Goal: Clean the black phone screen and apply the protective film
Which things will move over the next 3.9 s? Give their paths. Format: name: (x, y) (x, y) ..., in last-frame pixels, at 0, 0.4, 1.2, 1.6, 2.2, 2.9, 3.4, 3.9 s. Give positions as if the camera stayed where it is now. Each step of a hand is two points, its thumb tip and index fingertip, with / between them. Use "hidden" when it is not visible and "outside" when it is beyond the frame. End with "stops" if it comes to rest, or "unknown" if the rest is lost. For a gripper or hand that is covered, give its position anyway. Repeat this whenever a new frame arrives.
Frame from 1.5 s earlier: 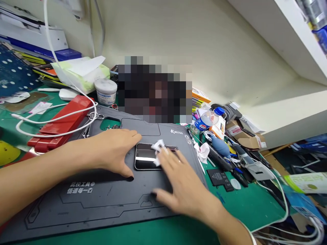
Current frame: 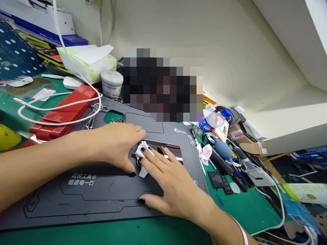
white cleaning wipe: (142, 154) (142, 154) (143, 153) (144, 153) (144, 147) (165, 146) (174, 151) (160, 152)
right hand: (139, 200)/(138, 162) (146, 190)/(138, 163) (149, 184)/(139, 163) (146, 185)/(138, 160) (144, 182)/(139, 155) (165, 161)/(161, 142) (184, 141)/(174, 148) (164, 174)/(160, 158)

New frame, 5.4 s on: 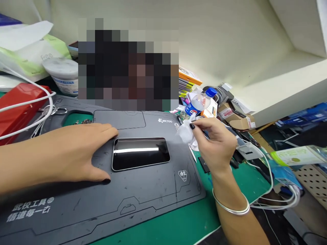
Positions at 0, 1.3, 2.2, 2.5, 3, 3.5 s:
white cleaning wipe: (186, 132) (172, 131) stops
clear screen protector: hidden (137, 122) (146, 149) stops
left hand: (105, 164)/(110, 146) (109, 130)/(110, 104) (117, 165)/(124, 139) (121, 167)/(124, 145) (122, 161)/(129, 142) (110, 164)/(125, 140)
right hand: (190, 127)/(181, 129) (177, 140)/(178, 123) (164, 155)/(157, 148) (168, 156)/(157, 149) (172, 160)/(160, 150) (171, 159)/(161, 151)

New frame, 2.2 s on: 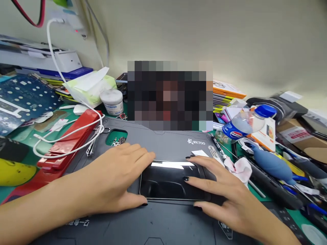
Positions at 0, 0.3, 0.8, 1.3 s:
left hand: (142, 193)/(150, 165) (145, 196)/(150, 171) (147, 190)/(154, 168) (135, 190)/(151, 165)
right hand: (195, 192)/(185, 182) (199, 194)/(185, 181) (206, 200)/(189, 183) (203, 197)/(190, 183)

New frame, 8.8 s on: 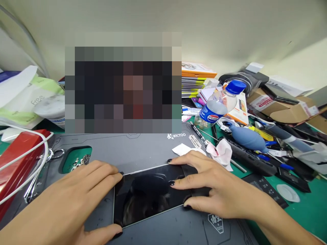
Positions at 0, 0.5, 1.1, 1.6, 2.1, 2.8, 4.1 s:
right hand: (184, 197)/(172, 188) (185, 198)/(172, 174) (183, 190)/(168, 178) (183, 189)/(169, 176) (184, 190)/(170, 177) (183, 190)/(169, 179) (182, 192)/(169, 180)

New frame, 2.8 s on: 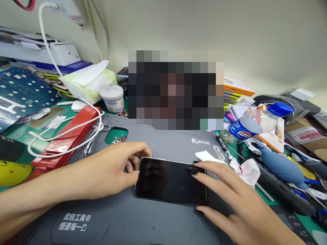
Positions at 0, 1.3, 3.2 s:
left hand: (143, 172)/(148, 167) (135, 169)/(149, 161) unknown
right hand: (204, 193)/(193, 178) (205, 193)/(193, 179) (199, 202)/(194, 169)

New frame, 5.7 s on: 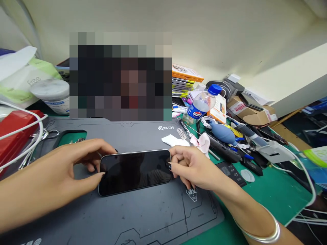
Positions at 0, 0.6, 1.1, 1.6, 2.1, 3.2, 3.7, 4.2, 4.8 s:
black smartphone: (135, 172) (133, 175) (136, 180) (138, 181) (138, 179) (138, 180) (136, 181) (133, 182) (133, 179)
right hand: (168, 169)/(170, 165) (163, 169)/(175, 172) (151, 176)/(158, 172) (148, 172)/(164, 173) (147, 170)/(164, 173) (148, 170)/(163, 177) (151, 172)/(160, 176) (160, 169)/(167, 179) (170, 166)/(164, 177)

